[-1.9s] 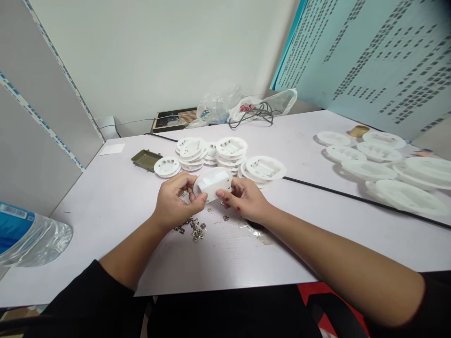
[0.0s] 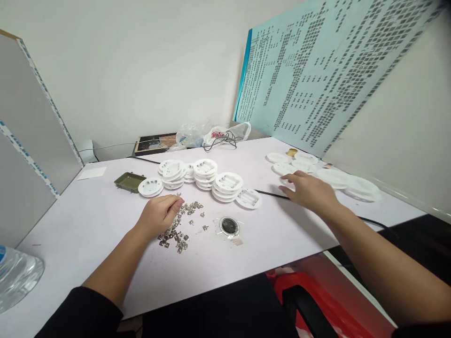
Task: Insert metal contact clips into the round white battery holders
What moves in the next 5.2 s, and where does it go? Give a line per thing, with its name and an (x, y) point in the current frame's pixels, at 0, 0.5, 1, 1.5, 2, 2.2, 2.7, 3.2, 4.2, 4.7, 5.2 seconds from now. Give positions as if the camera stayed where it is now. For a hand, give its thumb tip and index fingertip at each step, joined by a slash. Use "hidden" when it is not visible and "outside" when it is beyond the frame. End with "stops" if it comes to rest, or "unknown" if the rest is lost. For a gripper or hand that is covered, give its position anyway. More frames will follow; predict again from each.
round white battery holder: hidden hidden (210, 182) (190, 199) (193, 195) (194, 194) (193, 191) (192, 193) (192, 197) (192, 206) (197, 198)
left hand: (181, 201)/(183, 208) (181, 202)/(181, 210) (190, 215)/(190, 216) (172, 195)/(174, 195) (180, 193)/(176, 193) (181, 195)/(178, 194) (180, 195)/(177, 193) (182, 199)/(180, 198) (185, 199)/(177, 190) (189, 205)/(180, 200) (179, 205)/(190, 203)

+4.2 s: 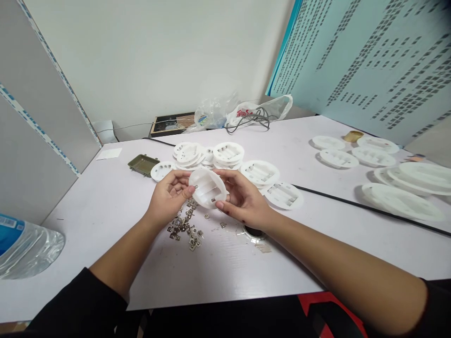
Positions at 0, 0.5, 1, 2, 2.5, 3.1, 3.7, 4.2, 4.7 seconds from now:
round white battery holder: (208, 189) (207, 200) (214, 191) (212, 188) (219, 188) (220, 176) (218, 177) (216, 184) (211, 188)
left hand: (198, 189)/(190, 177) (203, 197)/(193, 189) (191, 196)/(204, 195) (206, 205)/(200, 205) (202, 196)/(207, 186) (198, 197)/(205, 196) (201, 200)/(202, 201) (193, 190)/(193, 193) (193, 183)/(190, 181)
right hand: (214, 206)/(212, 175) (212, 228)/(201, 178) (216, 213)/(213, 167) (209, 201)/(213, 190) (222, 186)/(217, 185) (217, 189)/(222, 166) (216, 191)/(220, 169) (216, 199)/(216, 176) (214, 200)/(210, 183)

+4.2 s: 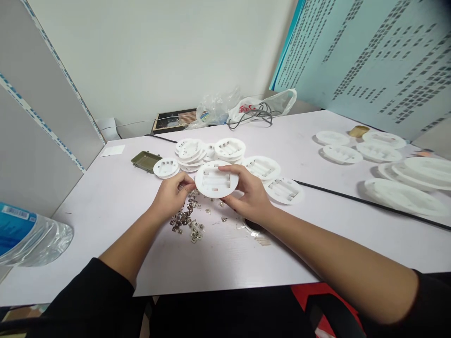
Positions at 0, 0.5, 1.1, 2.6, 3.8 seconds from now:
round white battery holder: (216, 179) (212, 184) (209, 188) (217, 183) (209, 186)
small metal contact clip: hidden (194, 176) (198, 187) hidden hidden
left hand: (194, 186)/(194, 189) (194, 179)/(192, 177) (201, 186)/(195, 188) (196, 189)/(202, 184) (203, 197)/(197, 194)
right hand: (216, 194)/(216, 171) (214, 195)/(210, 178) (212, 198)/(208, 187) (217, 195)/(216, 178) (208, 197)/(224, 199)

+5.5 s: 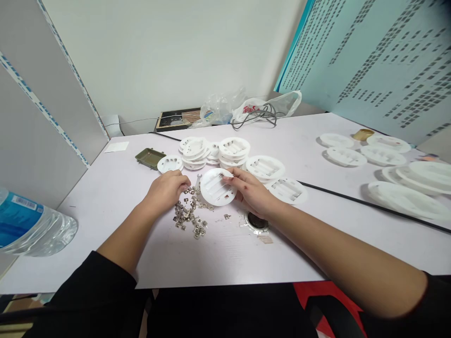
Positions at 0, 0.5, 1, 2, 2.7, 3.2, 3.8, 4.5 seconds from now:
small metal contact clip: hidden hidden (195, 181) (203, 185) (205, 188) (203, 184) stops
left hand: (183, 185)/(188, 189) (185, 186)/(187, 192) (191, 177)/(192, 180) (202, 186)/(201, 185) (203, 186)/(201, 187) (202, 184)/(198, 181) (203, 182)/(199, 184) (208, 187)/(199, 182)
right hand: (217, 179)/(222, 179) (219, 178)/(224, 178) (221, 176)/(227, 175) (216, 189)/(224, 176) (215, 192)/(223, 178) (219, 187)/(225, 175) stops

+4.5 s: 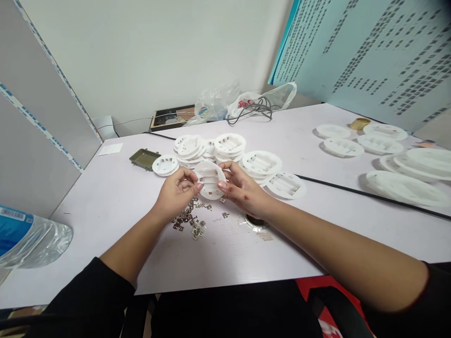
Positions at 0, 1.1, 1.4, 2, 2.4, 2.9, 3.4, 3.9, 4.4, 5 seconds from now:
round white battery holder: (209, 180) (219, 187) (214, 180) (212, 179) (210, 177) (219, 177) (216, 175) (214, 176) (213, 178) (209, 189)
left hand: (204, 186)/(195, 182) (196, 190)/(212, 191) (203, 187)/(204, 194) (214, 194)/(205, 193) (202, 187)/(197, 193) (193, 180)/(199, 171) (187, 193)/(190, 196) (182, 197)/(187, 200) (177, 200)/(182, 203) (193, 180)/(193, 179)
right hand: (216, 184)/(218, 171) (212, 207)/(217, 172) (210, 190)/(215, 177) (208, 187)/(219, 186) (208, 186)/(218, 190) (214, 190)/(220, 171) (214, 193)/(215, 166) (213, 195)/(213, 168) (213, 195)/(211, 169) (211, 205)/(201, 179)

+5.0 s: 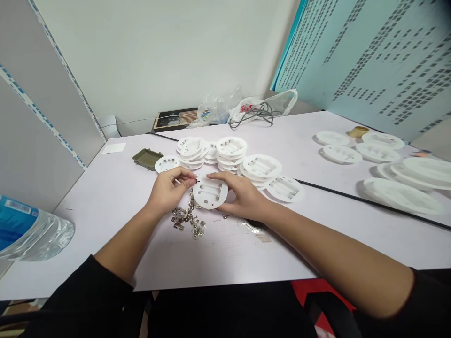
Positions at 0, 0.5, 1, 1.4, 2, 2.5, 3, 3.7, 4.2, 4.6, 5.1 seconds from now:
small metal contact clip: (197, 178) (199, 183) (199, 186) (197, 185) (199, 190) hidden hidden hidden hidden hidden hidden
left hand: (195, 181)/(195, 180) (199, 186)/(195, 181) (204, 187)/(196, 182) (203, 188)/(200, 185) (201, 190)/(198, 184) (190, 184)/(201, 188) (194, 183)/(203, 185) (195, 185)/(204, 186) stops
right hand: (211, 205)/(203, 180) (212, 206)/(202, 187) (214, 206)/(206, 183) (215, 207)/(208, 179) (215, 209)/(205, 183) (215, 205)/(209, 175) (213, 202)/(215, 181) (212, 203)/(209, 185) (211, 205)/(210, 183) (215, 199)/(213, 174) (215, 214)/(213, 175)

